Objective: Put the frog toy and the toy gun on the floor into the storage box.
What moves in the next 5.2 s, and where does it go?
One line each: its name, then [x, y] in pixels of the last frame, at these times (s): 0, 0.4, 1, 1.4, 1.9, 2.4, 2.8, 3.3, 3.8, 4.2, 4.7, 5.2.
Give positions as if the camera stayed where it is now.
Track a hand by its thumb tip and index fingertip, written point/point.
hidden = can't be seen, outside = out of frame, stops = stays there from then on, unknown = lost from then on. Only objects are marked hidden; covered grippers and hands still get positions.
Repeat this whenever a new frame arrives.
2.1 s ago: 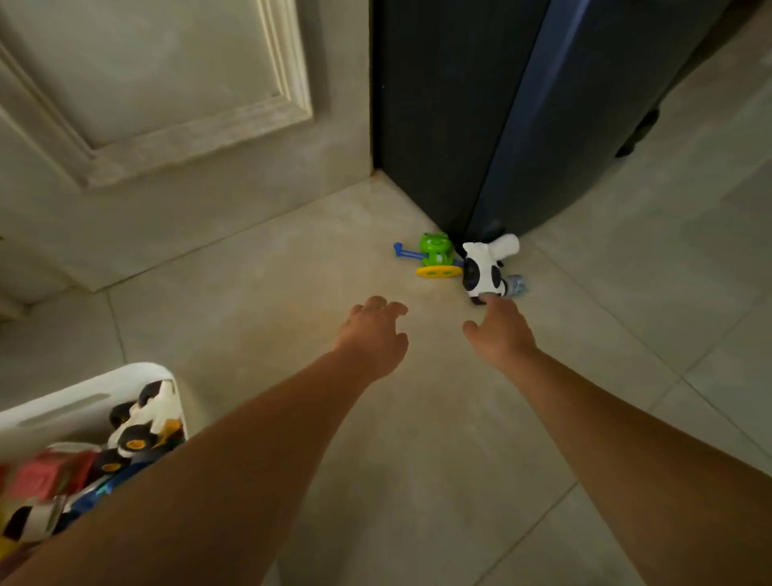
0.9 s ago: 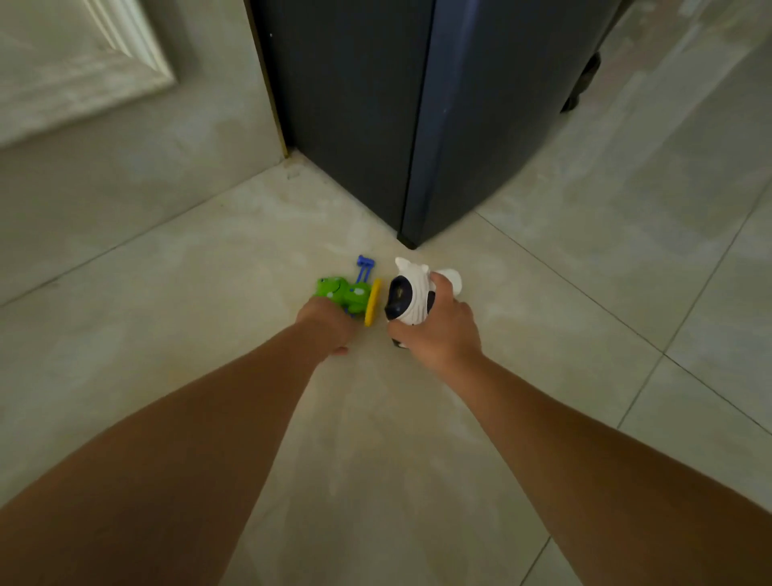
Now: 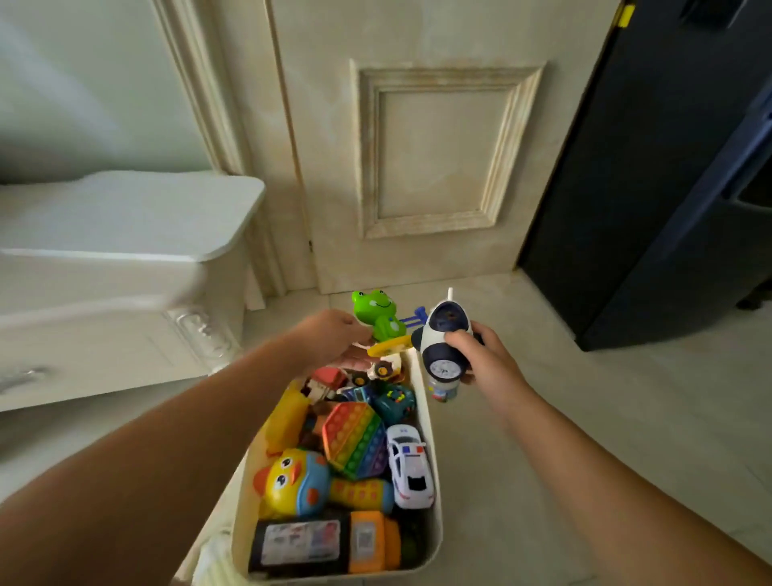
green frog toy: [382, 320] [280, 325] [258, 315] [271, 325] [350, 360] [356, 397] [358, 408] [369, 418] [396, 414] [433, 436] stops
white and navy toy gun: [445, 343] [366, 360] [289, 363] [295, 363] [298, 364] [298, 364] [298, 364] [298, 364] [355, 354] [465, 373] [471, 374] [470, 380]
white storage box: [341, 465] [341, 465] [341, 465] [341, 465] [341, 465] [341, 465] [341, 465] [341, 465] [360, 448] [416, 436] stops
left hand: [365, 335]/[365, 342] [273, 339]/[275, 350] [250, 333]/[256, 344] [264, 340]/[267, 348] [340, 374]/[337, 387] [310, 414]/[303, 427] [313, 434]/[306, 409] [264, 441]/[246, 427] [292, 394]/[297, 387] [380, 346]/[392, 342] [351, 362]/[349, 331] [307, 434]/[306, 440]
right hand: [439, 335]/[447, 325] [358, 362]/[376, 337] [278, 388]/[305, 346] [277, 402]/[300, 359] [361, 354]/[370, 343] [350, 387]/[358, 347] [344, 423]/[352, 379] [409, 408]/[433, 380] [442, 447]/[439, 447] unknown

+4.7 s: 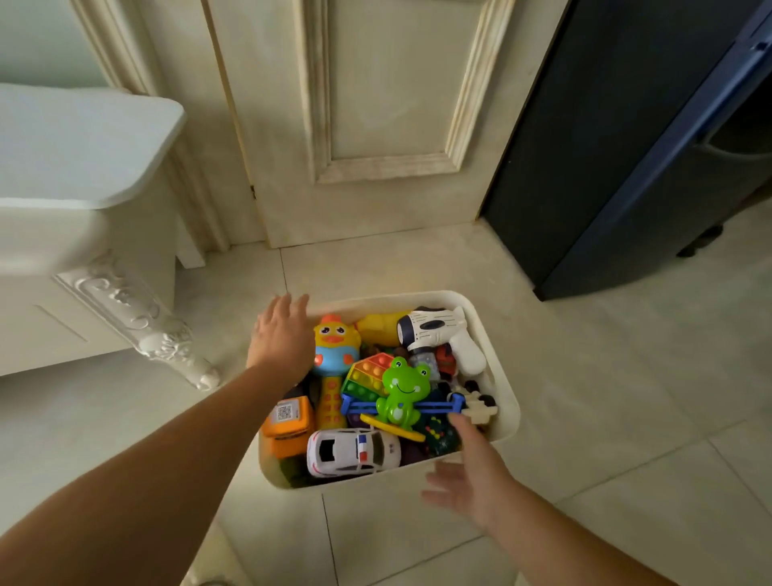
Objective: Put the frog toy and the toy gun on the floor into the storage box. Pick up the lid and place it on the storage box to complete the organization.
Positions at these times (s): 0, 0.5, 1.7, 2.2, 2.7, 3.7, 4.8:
white and navy toy gun: [439, 332] [439, 339] hidden hidden [408, 353] hidden hidden
white storage box: [386, 390] [384, 397] [246, 430] stops
white box lid: [75, 145] [75, 145] outside [36, 197] [226, 248] [382, 378] [384, 381]
left hand: [308, 326]/[304, 290] [261, 407]/[261, 412] [26, 267]/[47, 256] [44, 292]/[68, 283] [53, 251]/[106, 253] [283, 383]/[248, 391] [275, 425]/[254, 454]
right hand: [444, 416]/[440, 443] [507, 426]/[502, 398] [69, 190]/[78, 167] [166, 204]/[178, 213] [391, 261]/[380, 259] [478, 363]/[506, 371] [488, 378]/[490, 399]

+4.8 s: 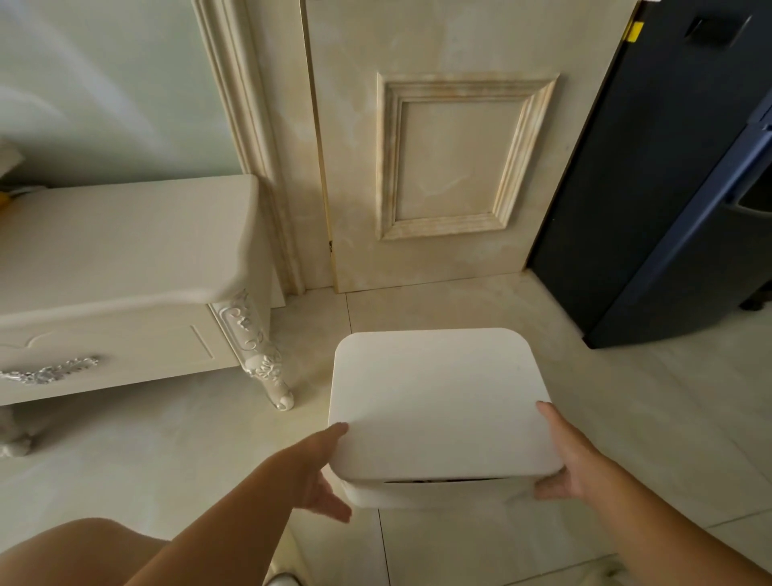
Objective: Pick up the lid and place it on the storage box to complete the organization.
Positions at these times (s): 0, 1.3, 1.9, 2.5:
white storage box: [440, 493] [393, 369] [376, 334] [374, 324]
white box lid: [442, 402] [390, 307] [374, 277] [370, 268]
left hand: [353, 430]/[331, 458] [331, 343]/[325, 349] [319, 309]/[313, 318] [318, 297]/[313, 307]
right hand: [535, 406]/[538, 429] [468, 330]/[478, 307] [444, 298]/[452, 278] [440, 288]/[447, 268]

